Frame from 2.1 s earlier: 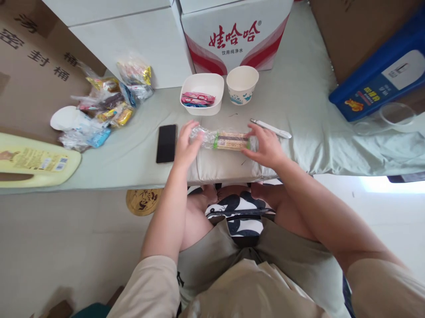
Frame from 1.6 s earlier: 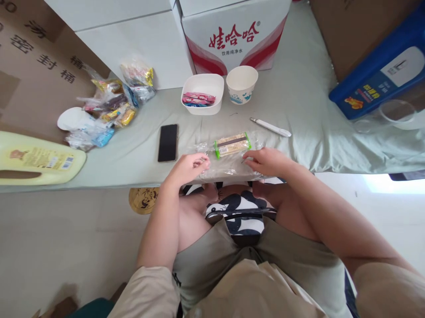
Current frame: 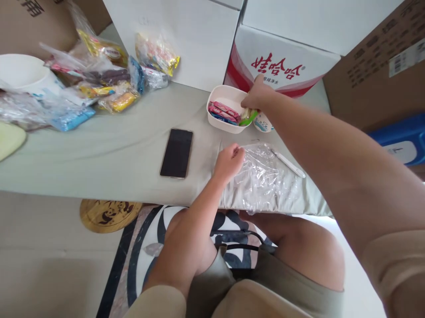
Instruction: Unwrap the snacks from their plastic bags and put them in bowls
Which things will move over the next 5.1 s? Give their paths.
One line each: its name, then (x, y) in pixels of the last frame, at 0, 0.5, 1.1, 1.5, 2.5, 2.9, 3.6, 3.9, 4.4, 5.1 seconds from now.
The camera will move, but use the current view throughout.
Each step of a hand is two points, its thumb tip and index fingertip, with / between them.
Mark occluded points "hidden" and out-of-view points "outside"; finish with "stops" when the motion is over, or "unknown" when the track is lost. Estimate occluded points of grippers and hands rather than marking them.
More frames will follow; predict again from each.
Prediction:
clear plastic wrap: (259, 175) (252, 176) (263, 175) (265, 180) (267, 181) (259, 182) (256, 195) (266, 200) (278, 174) (285, 178)
left hand: (241, 150)/(241, 159) (238, 149)/(237, 158) (259, 189)/(260, 178) (242, 183)/(242, 184) (231, 155)/(226, 166) (228, 166)/(224, 176) (232, 172)/(236, 162) (259, 180)/(258, 167) (277, 177)/(273, 176) (269, 173)/(266, 172)
right hand: (240, 82)/(246, 84) (248, 103)/(249, 99) (277, 197)/(268, 196) (293, 200)/(285, 199) (315, 174)/(308, 175) (292, 183)/(291, 173) (278, 219)/(268, 193) (269, 196)/(267, 177) (282, 175)/(279, 174) (296, 179)/(291, 181)

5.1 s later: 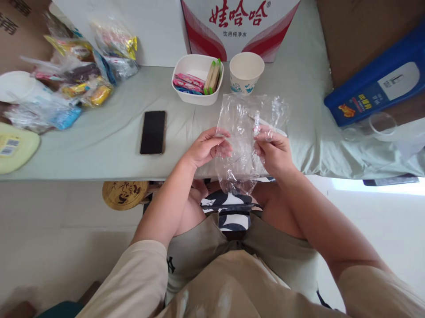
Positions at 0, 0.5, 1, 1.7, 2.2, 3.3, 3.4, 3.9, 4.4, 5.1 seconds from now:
clear plastic wrap: (246, 140) (242, 157) (245, 141) (244, 137) (240, 146) (242, 138) (231, 131) hidden hidden hidden
left hand: (228, 137)/(229, 137) (230, 140)/(227, 143) (234, 143)/(235, 137) (228, 140)/(232, 128) (231, 140)/(225, 142) (248, 142)/(238, 137) (234, 134)/(223, 133) (245, 65)/(249, 57) (259, 66)/(258, 58) (109, 68)/(99, 56)
right hand: (255, 138)/(252, 141) (262, 134)/(251, 138) (256, 136)/(261, 120) (254, 138)/(251, 131) (255, 142)/(260, 137) (248, 138)/(253, 140) (252, 137)/(253, 139) (253, 142)/(251, 142) (251, 140)/(250, 140) (232, 147)/(231, 150)

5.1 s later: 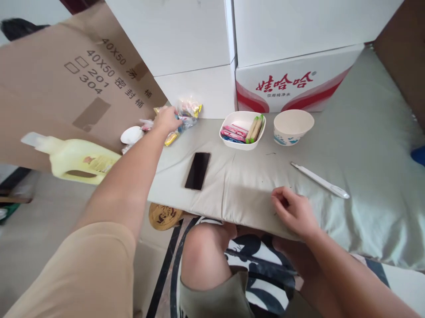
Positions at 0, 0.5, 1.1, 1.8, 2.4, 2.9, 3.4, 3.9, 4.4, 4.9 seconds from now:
yellow snack packets: (189, 109) (188, 109) (271, 183) (280, 194) (275, 193) (271, 192) (271, 187) (264, 181) (259, 176) (238, 162)
clear plastic wrap: (187, 105) (188, 105) (270, 180) (280, 191) (278, 192) (272, 187) (274, 187) (269, 184) (264, 177) (240, 160)
white utility knife: (321, 181) (321, 181) (321, 181) (321, 181) (321, 181) (321, 181) (321, 181) (319, 176) (299, 176) (284, 184)
left hand: (182, 123)/(179, 117) (198, 111)/(189, 107) (254, 190)/(265, 183) (269, 185)/(263, 175) (278, 198)/(284, 179) (269, 192)/(267, 189) (268, 177)/(263, 171) (272, 185)/(264, 175) (267, 178)/(258, 171) (240, 161)/(233, 158)
right hand: (274, 197)/(273, 200) (264, 192)/(262, 195) (301, 199)/(298, 184) (299, 200)/(294, 188) (287, 199)/(283, 186) (279, 199)/(269, 191) (279, 199)/(268, 194) (304, 192)/(290, 182) (312, 190)/(301, 198) (297, 195)/(290, 197)

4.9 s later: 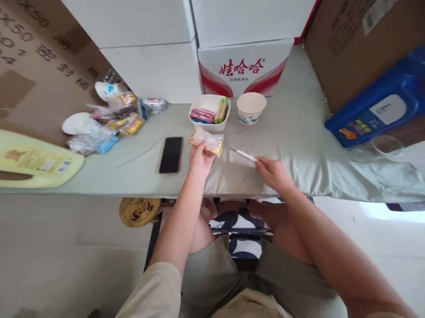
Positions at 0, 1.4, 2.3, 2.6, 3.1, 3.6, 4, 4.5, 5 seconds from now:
yellow snack packets: (207, 141) (240, 166) (244, 163) (239, 169) (240, 169) (246, 164) (256, 160) (241, 176) (248, 176)
clear plastic wrap: (209, 139) (237, 163) (239, 153) (233, 165) (238, 165) (239, 162) (225, 158) (221, 158) (217, 157)
white utility knife: (247, 156) (278, 149) stops
left hand: (208, 139)/(202, 139) (222, 157)/(221, 157) (223, 170)/(218, 169) (212, 166)/(208, 161) (230, 168)/(229, 168) (223, 152)/(219, 155) (207, 143)/(203, 149) (201, 143)/(198, 149) (196, 145)/(193, 149)
right hand: (256, 162)/(252, 166) (257, 166)/(254, 153) (253, 177)/(250, 174) (255, 170)/(252, 162) (244, 176)/(239, 156) (248, 173)/(247, 160) (247, 167)/(255, 163) (243, 179)/(234, 170) (254, 179)/(245, 173)

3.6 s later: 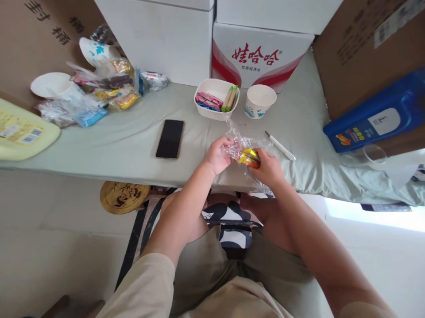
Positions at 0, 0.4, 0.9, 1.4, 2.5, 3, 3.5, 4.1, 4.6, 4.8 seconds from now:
yellow snack packets: (248, 157) (259, 153) (241, 169) (248, 170) (232, 82) (213, 87) (213, 91) stops
clear plastic wrap: (244, 154) (232, 147) (227, 147) (223, 146) (227, 144) (227, 142) (227, 143) (223, 146) (222, 142) (224, 148)
left hand: (232, 141)/(227, 143) (214, 130)/(209, 135) (207, 129)/(203, 135) (201, 130)/(198, 134) (201, 129)/(197, 133) (203, 129)/(199, 132) (203, 129)/(198, 133) (200, 128)/(198, 130) (198, 129)/(192, 124) (193, 135)/(186, 123)
right hand: (250, 166)/(250, 153) (251, 160)/(259, 157) (245, 172)/(236, 161) (255, 173)/(246, 166) (231, 96)/(232, 88) (211, 87)/(216, 84) (214, 92)/(217, 88) (217, 105)/(215, 101) (250, 171)/(247, 171) (255, 174)/(248, 169)

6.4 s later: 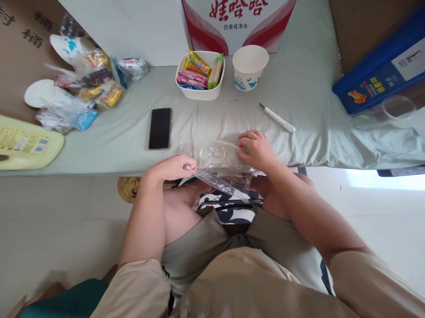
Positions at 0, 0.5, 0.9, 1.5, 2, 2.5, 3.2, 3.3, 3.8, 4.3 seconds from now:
clear plastic wrap: (220, 166) (224, 166) (226, 160) (229, 141) (235, 133) (236, 140) (234, 136) (232, 135) (231, 138) (234, 146)
left hand: (188, 176)/(188, 175) (188, 179)/(184, 175) (187, 179)/(182, 175) (203, 141)/(191, 141) (202, 148)/(200, 146) (198, 132)/(195, 135) (201, 124)/(199, 128) (200, 124)/(198, 128) (199, 126)/(199, 130) (199, 138)/(199, 143)
right hand: (239, 152)/(240, 150) (245, 143)/(244, 142) (260, 132)/(264, 127) (237, 189)/(231, 154) (271, 139)/(266, 142) (289, 136)/(282, 147) (280, 129)/(272, 133) (265, 141)/(261, 131) (261, 133)/(261, 138) (268, 140)/(269, 139)

